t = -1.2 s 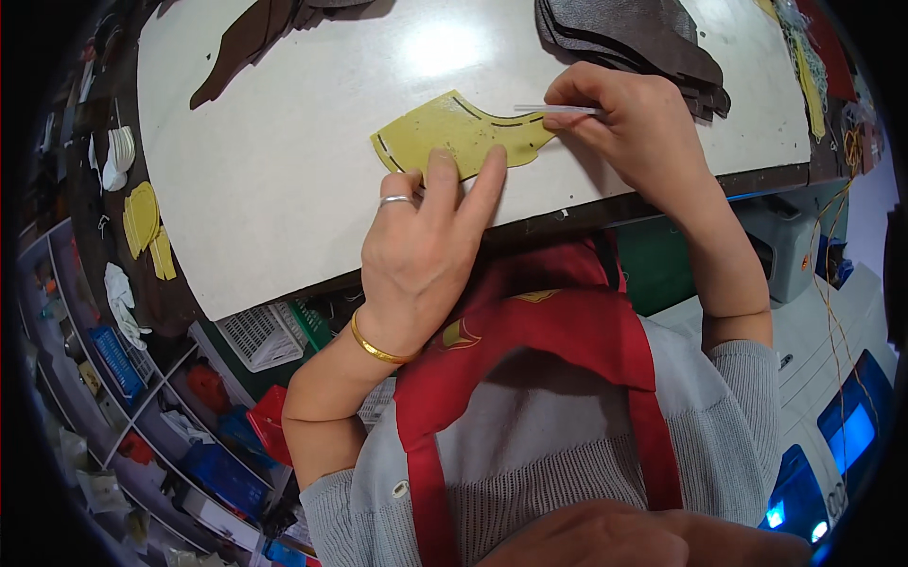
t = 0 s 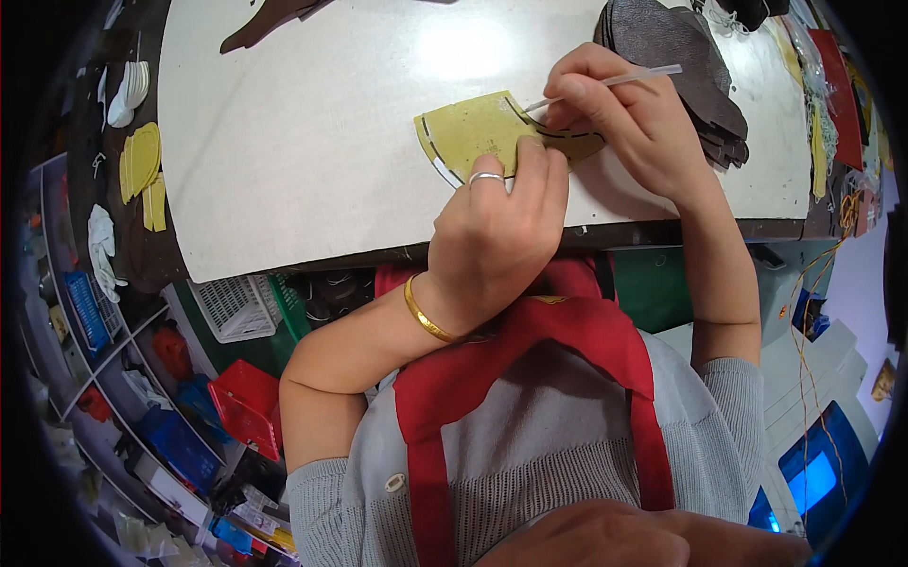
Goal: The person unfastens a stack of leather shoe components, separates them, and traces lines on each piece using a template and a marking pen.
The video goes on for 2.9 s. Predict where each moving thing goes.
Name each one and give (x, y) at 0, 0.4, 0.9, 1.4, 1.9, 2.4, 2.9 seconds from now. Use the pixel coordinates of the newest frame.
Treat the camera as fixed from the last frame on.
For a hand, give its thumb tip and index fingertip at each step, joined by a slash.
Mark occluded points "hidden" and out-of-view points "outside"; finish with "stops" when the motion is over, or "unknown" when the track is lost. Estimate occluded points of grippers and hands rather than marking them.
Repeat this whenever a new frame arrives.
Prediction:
yellow shoe pattern template: (485, 137) (487, 134) (501, 121) (663, 58) (485, 136) (490, 133) (475, 133)
thin silver marking pen: (603, 85) (637, 122) (538, 133) (770, 157) (576, 136) (607, 115) (583, 86)
left hand: (529, 184)/(531, 160) (522, 185)/(543, 149) (524, 168)/(548, 145) (458, 131)/(479, 107) (462, 190)/(470, 170) (461, 194)/(498, 154) (523, 211)/(530, 164)
right hand: (556, 86)/(547, 96) (603, 121)/(615, 117) (573, 143)/(587, 129) (725, 107)/(718, 98) (543, 134)/(546, 122) (587, 133)/(591, 116) (504, 109)/(507, 109)

